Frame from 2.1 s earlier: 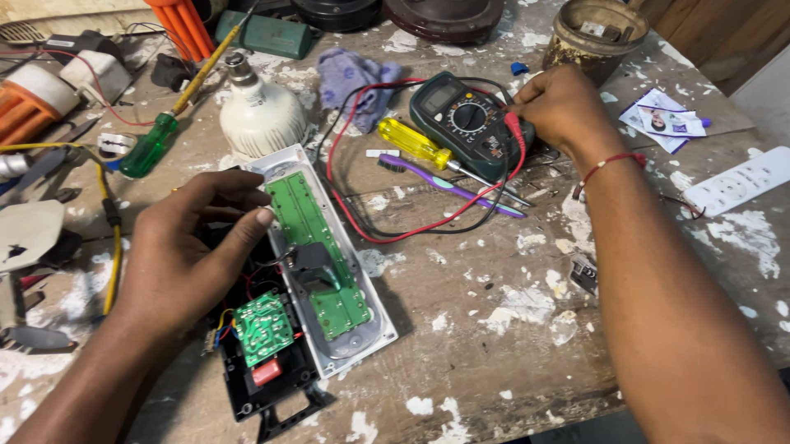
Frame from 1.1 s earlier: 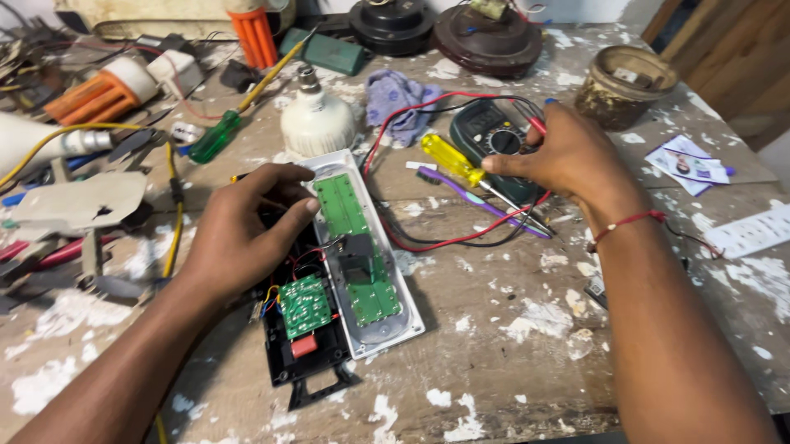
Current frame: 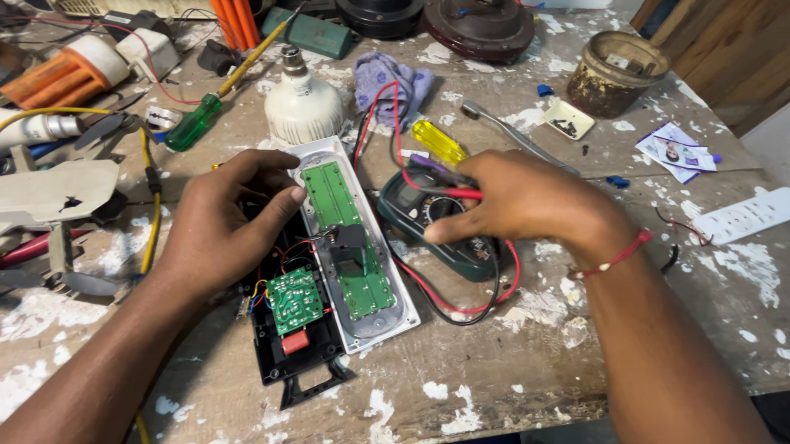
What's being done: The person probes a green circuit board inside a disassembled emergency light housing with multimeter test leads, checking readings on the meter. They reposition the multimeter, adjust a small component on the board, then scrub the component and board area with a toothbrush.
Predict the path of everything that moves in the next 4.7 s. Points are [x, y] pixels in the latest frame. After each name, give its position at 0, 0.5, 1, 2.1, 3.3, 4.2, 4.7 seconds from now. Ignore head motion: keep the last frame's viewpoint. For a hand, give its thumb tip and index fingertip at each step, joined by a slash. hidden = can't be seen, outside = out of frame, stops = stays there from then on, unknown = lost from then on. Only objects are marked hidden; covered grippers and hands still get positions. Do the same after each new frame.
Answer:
dark green digital multimeter: [442, 222] [396, 220] stops
red test probe: [457, 192] [418, 128] [310, 109] [261, 135] [317, 172] [413, 134] [395, 145]
black test probe: [454, 180] [422, 105] [328, 108] [357, 78] [304, 123] [247, 122] [233, 155]
left hand: [297, 196]/[290, 168] [287, 176]/[283, 161] [305, 180]/[293, 164] [276, 161]/[271, 161] [292, 153]/[307, 163] [227, 149]/[260, 148] [249, 183]/[266, 169]
right hand: [430, 240]/[466, 218] [414, 94]/[394, 109] [321, 104]/[297, 91] [363, 93]/[353, 79] [330, 108]/[321, 117] [418, 55]/[388, 62] [422, 88]/[397, 99]

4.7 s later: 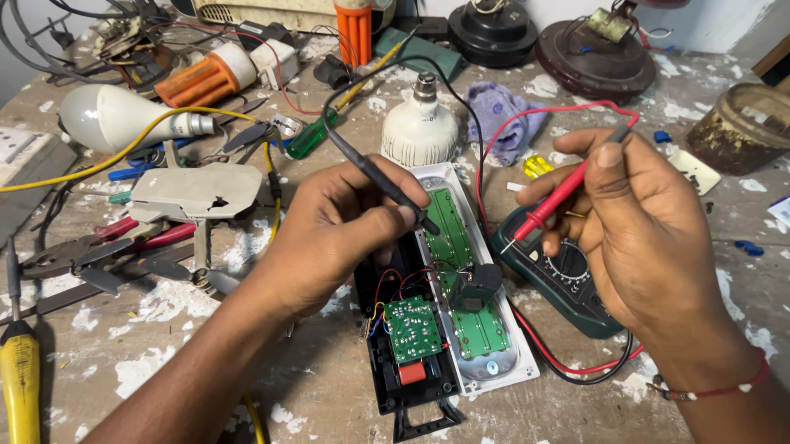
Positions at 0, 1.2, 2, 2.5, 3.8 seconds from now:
red test probe: [555, 197] [536, 197] [537, 206] [540, 203] [545, 200]
black test probe: [389, 187] [402, 198] [417, 203] [415, 206] [390, 212]
left hand: [402, 218]/[417, 204] [413, 212]/[418, 190] [438, 236]/[440, 213] [436, 236]/[441, 215] [409, 244]/[413, 221]
right hand: [609, 146]/[562, 149] [543, 191]/[526, 156] [531, 219]/[535, 180] [530, 217]/[535, 182] [530, 215]/[538, 186]

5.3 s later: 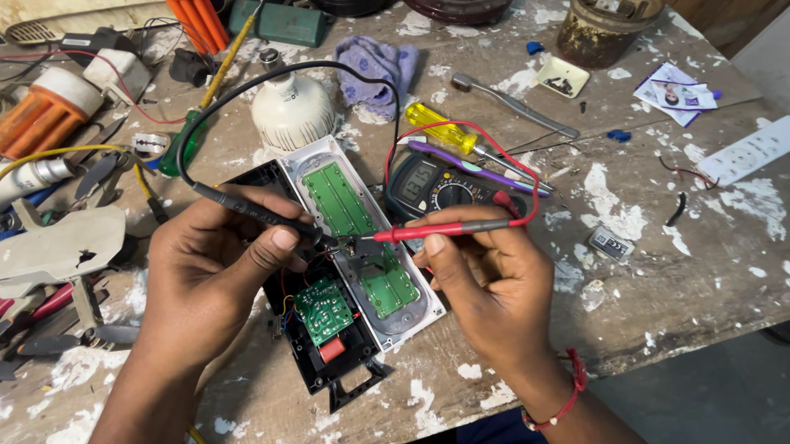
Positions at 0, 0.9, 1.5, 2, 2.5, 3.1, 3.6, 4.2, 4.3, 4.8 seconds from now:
red test probe: [438, 229] [427, 234] [424, 233] [430, 229] [426, 229] [431, 233] [434, 232] [425, 235] stops

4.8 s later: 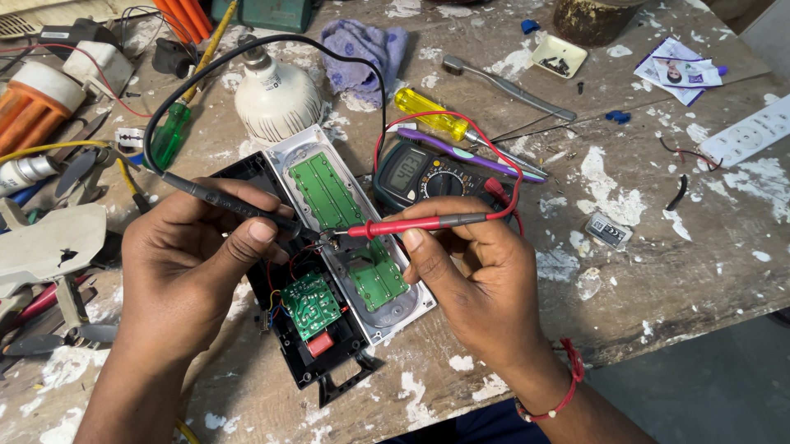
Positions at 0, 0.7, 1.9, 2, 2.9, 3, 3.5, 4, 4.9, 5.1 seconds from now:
red test probe: [411, 224] [413, 224] [369, 168] [355, 146] [313, 189] [303, 200] [264, 298] [370, 134] [421, 62] [414, 66]
black test probe: [237, 206] [241, 204] [232, 192] [228, 190] [260, 200] [259, 194] [238, 268] [379, 73] [449, 63] [422, 44]
left hand: [267, 226]/[263, 205] [271, 227]/[268, 203] [236, 206]/[245, 167] [229, 198]/[243, 164] [257, 197]/[280, 175] [258, 199]/[285, 178] [251, 241]/[271, 254] [187, 209]/[283, 211] [345, 266]/[333, 216] [345, 266]/[333, 219]
right hand: [413, 238]/[410, 217] [417, 234]/[410, 217] [368, 153]/[355, 115] [342, 133]/[333, 83] [314, 198]/[303, 167] [307, 215]/[297, 183] [311, 188]/[262, 143] [423, 82]/[395, 40] [457, 24]/[449, 33] [443, 57]/outside

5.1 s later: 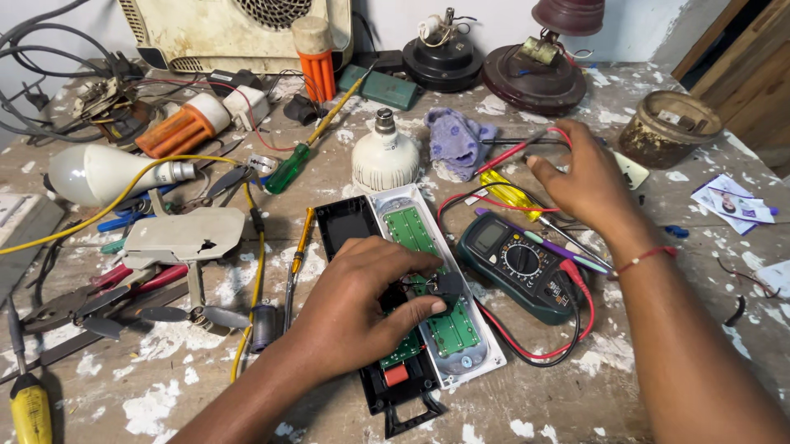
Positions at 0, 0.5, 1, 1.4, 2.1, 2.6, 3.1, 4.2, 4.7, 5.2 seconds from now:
red test probe: [504, 155] [521, 164] stops
purple toothbrush: [552, 245] [548, 248] [544, 190] [477, 266] [494, 272] [503, 270] [506, 260] [479, 261] [499, 264] [504, 250]
left hand: [438, 312]/[434, 268] [441, 318]/[433, 269] [438, 316]/[432, 271] [431, 303]/[418, 277] [437, 309]/[418, 285] [436, 309]/[416, 287] [436, 310]/[418, 286] [436, 315]/[420, 274] [432, 314]/[414, 276] [437, 312]/[423, 280]
right hand: [533, 153]/[562, 114] [531, 242]/[527, 231] [553, 202]/[551, 186] [493, 283]/[482, 271] [519, 284]/[508, 277] [527, 280]/[513, 273] [538, 274]/[515, 266] [490, 265]/[483, 253] [491, 266]/[482, 256] [512, 256]/[504, 240]

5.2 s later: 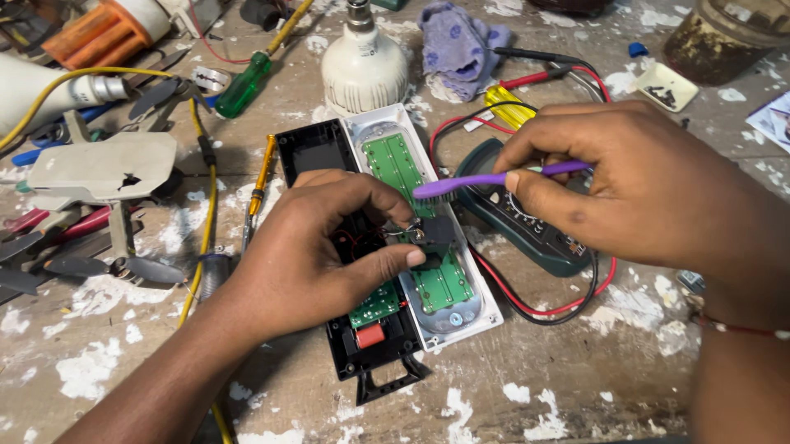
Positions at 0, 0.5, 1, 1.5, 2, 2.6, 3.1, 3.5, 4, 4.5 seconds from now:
purple toothbrush: [500, 179] [470, 175] [481, 192] [478, 193] [492, 187] [503, 149] [472, 186] [469, 209] [459, 220] [475, 212]
left hand: [414, 262]/[397, 222] [415, 258]/[396, 212] [409, 261]/[400, 218] [410, 258]/[406, 217] [422, 255]/[422, 210] [426, 252]/[419, 211] [406, 237]/[401, 230] [404, 236]/[398, 226] [407, 242]/[398, 230] [416, 247]/[399, 232]
right hand: [513, 191]/[505, 171] [494, 178]/[484, 163] [502, 201]/[499, 187] [506, 204]/[503, 190] [515, 201]/[506, 177] [516, 160]/[512, 144] [444, 236]/[445, 214] [450, 251]/[449, 219] [449, 250]/[443, 227] [457, 249]/[450, 222]

